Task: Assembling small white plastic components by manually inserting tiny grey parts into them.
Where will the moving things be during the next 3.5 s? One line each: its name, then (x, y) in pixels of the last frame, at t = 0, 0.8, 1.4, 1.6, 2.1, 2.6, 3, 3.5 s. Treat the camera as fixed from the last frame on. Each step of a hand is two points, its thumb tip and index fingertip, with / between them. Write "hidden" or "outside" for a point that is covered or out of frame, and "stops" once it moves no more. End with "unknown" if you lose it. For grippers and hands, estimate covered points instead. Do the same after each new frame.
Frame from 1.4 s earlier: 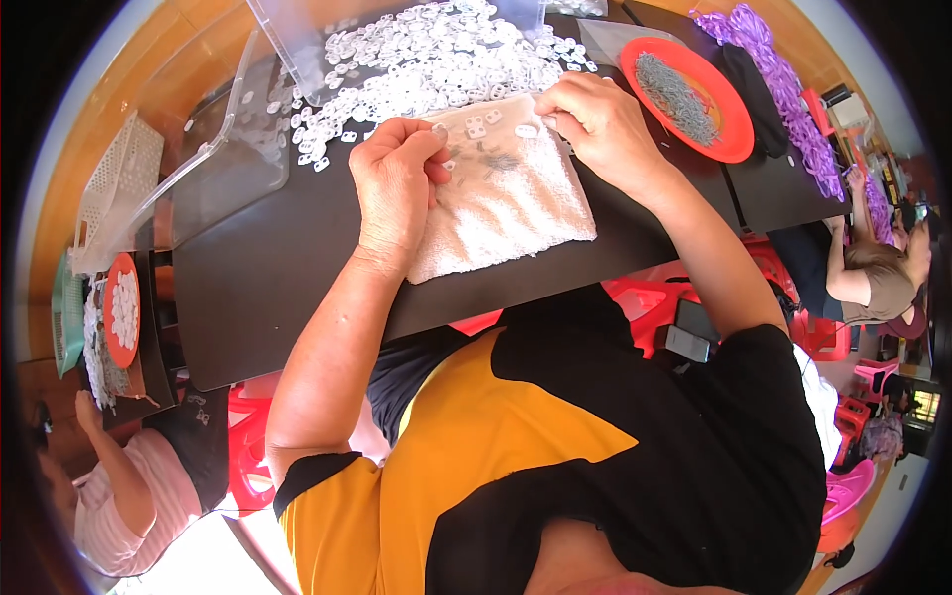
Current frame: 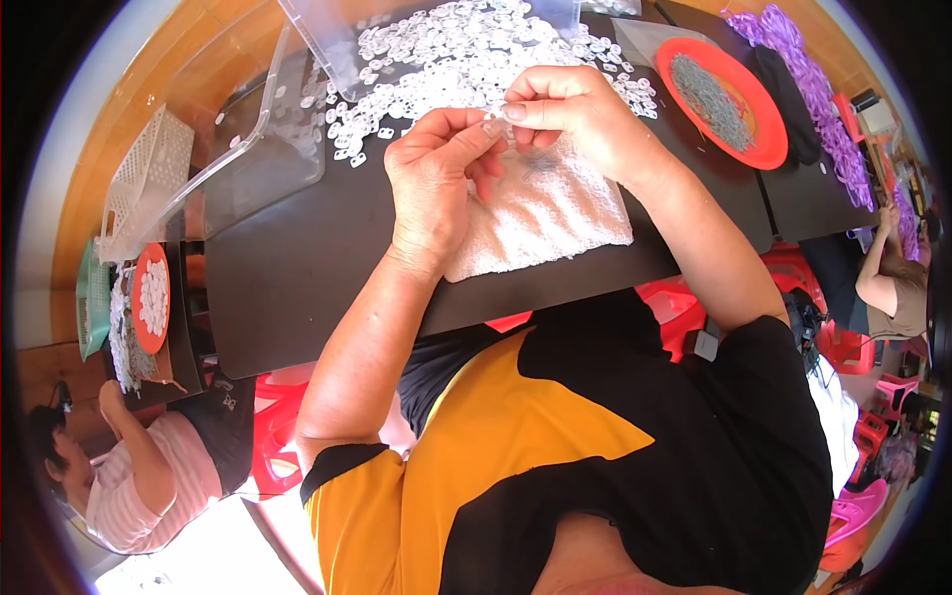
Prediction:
small white plastic two-hole component: (497, 116) (509, 143) (508, 154) (506, 155) (511, 166) (509, 148) (511, 148) (463, 139)
left hand: (492, 125)/(489, 126) (526, 157)/(513, 129) (535, 174)/(512, 147) (536, 174)/(509, 145) (534, 186)/(504, 160) (539, 171)/(512, 137) (526, 163)/(505, 142) (482, 143)/(457, 130)
right hand: (511, 110)/(510, 120) (516, 129)/(519, 155) (518, 143)/(518, 167) (515, 142)/(515, 166) (518, 156)/(518, 179) (515, 133)/(520, 161) (521, 132)/(527, 156) (541, 118)/(532, 115)

